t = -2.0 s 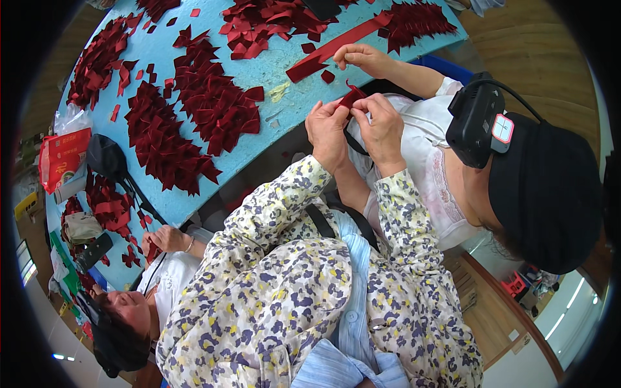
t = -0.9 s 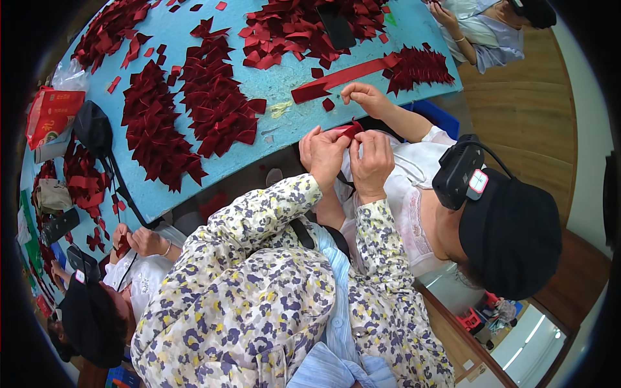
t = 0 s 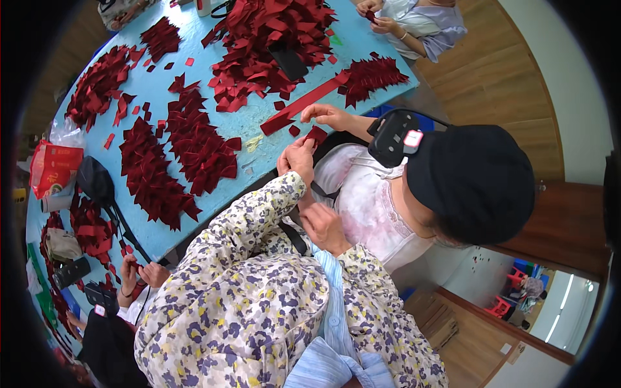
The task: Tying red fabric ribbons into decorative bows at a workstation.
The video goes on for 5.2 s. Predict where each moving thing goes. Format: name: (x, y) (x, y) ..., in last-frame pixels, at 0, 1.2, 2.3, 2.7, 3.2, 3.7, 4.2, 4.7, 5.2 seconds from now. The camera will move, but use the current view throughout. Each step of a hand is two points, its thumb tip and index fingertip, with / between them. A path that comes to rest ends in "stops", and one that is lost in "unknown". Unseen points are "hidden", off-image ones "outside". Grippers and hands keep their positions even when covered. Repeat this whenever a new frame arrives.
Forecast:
red ribbon strip: (315, 136) (306, 135) (305, 123) (278, 238) stops
dark red ribbon bow: hidden hidden hidden hidden hidden (198, 179) (244, 237) (246, 248) (246, 265)
left hand: (299, 143)/(304, 137) (304, 144)/(298, 139) (308, 128)/(305, 121) (275, 145)/(270, 137) (201, 217)/(202, 214) (196, 206)/(201, 203) (233, 238)/(239, 231) (240, 248)/(240, 243) (233, 258)/(237, 254)
right hand: (305, 218)/(306, 216) (325, 150)/(320, 145) (317, 137)/(316, 131) (270, 135)/(267, 132) (204, 177)/(202, 171) (206, 176)/(203, 173) (257, 240)/(256, 235) (260, 247)/(261, 239) (258, 267)/(259, 267)

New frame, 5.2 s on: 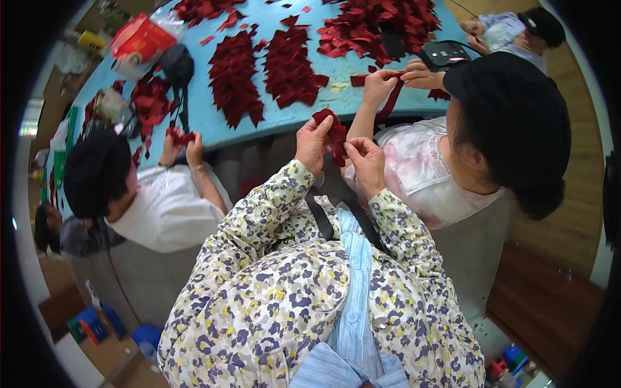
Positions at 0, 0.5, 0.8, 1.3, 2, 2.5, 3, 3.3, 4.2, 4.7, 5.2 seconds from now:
dark red ribbon bow: (334, 136) (354, 155) (360, 169) (355, 176) (359, 181) (347, 175) (340, 173) (340, 174) (334, 175) (329, 177) (334, 173)
left hand: (327, 117)/(331, 119) (355, 159)/(359, 160) (353, 180)/(356, 171) (351, 178)/(350, 164) (355, 176)/(356, 167) (344, 167)/(346, 163) (337, 166)/(339, 161) (339, 168)/(342, 163) (334, 162)/(339, 160) stops
right hand: (347, 144)/(346, 146) (358, 169)/(356, 170) (378, 164)/(380, 157) (374, 179)/(378, 176) (370, 175)/(372, 171) (357, 170)/(360, 167) (351, 169)/(353, 167) (348, 168)/(349, 166) (344, 163)/(342, 165) (343, 166)/(343, 171) (345, 166)/(344, 171)

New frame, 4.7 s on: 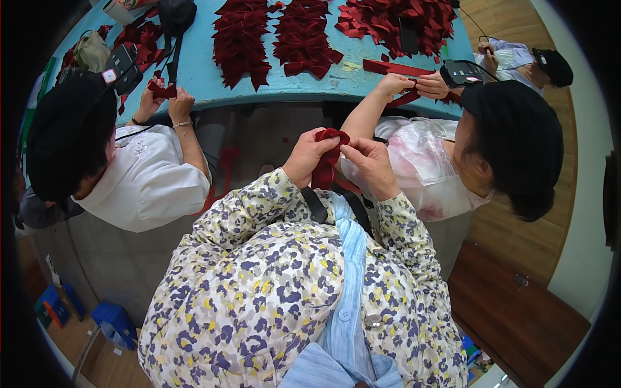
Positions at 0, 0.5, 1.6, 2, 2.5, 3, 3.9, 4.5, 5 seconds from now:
dark red ribbon bow: (329, 155) (334, 152) (346, 148) (347, 147) (350, 152) (354, 151) (355, 149) (356, 151) (355, 159)
left hand: (339, 139)/(342, 136) (339, 136)/(340, 133) (339, 152)/(338, 149) (340, 149)/(340, 148) (343, 149)/(344, 146) (343, 153)/(345, 152) (346, 148)/(347, 151) (347, 158)/(345, 154) (346, 168)/(346, 159)
right hand: (346, 145)/(345, 150) (347, 145)/(346, 151) (359, 145)/(352, 149) (359, 147)/(351, 148) (350, 160)/(347, 156) (352, 163)/(350, 151) (367, 150)/(357, 146) (365, 160)/(363, 152) (369, 161)/(370, 153)

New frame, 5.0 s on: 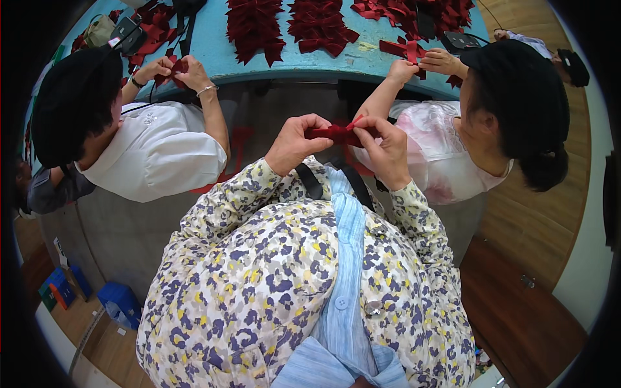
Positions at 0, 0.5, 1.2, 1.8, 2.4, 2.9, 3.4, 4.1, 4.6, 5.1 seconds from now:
dark red ribbon bow: (340, 133) (340, 133) (327, 118) (328, 122) (315, 112) (335, 114) (333, 122) (329, 136) (322, 131) (307, 115)
left hand: (331, 143)/(330, 134) (325, 128)/(330, 129) (325, 118)/(328, 106) (332, 117)/(343, 114) (309, 100)/(326, 97) (337, 124)/(343, 112) (329, 130)/(337, 118) (323, 139)/(328, 126) (317, 128)/(321, 120) (296, 122)/(298, 102)
right hand: (357, 134)/(357, 125) (351, 138)/(351, 135) (337, 137)/(341, 133) (337, 97)/(341, 93) (343, 129)/(344, 123) (349, 119)/(355, 103) (353, 120)/(356, 115) (345, 124)/(346, 126) (340, 127)/(337, 121) (328, 128)/(324, 126)

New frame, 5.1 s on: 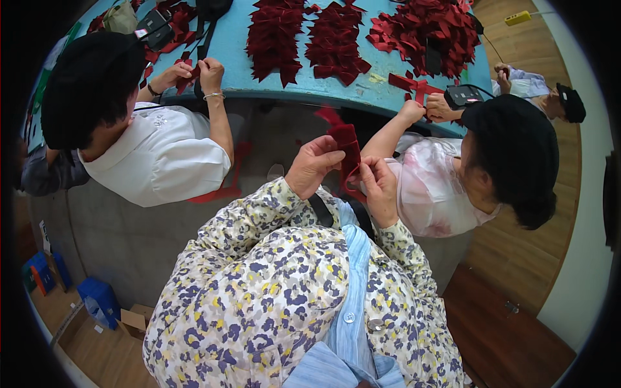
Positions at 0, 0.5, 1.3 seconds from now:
dark red ribbon bow: (347, 152) (344, 147) (360, 149)
left hand: (338, 156)/(341, 140) (344, 148)/(350, 138) (354, 152)/(362, 140)
right hand: (362, 165)/(359, 163) (354, 169)/(355, 169) (372, 173)/(374, 170)

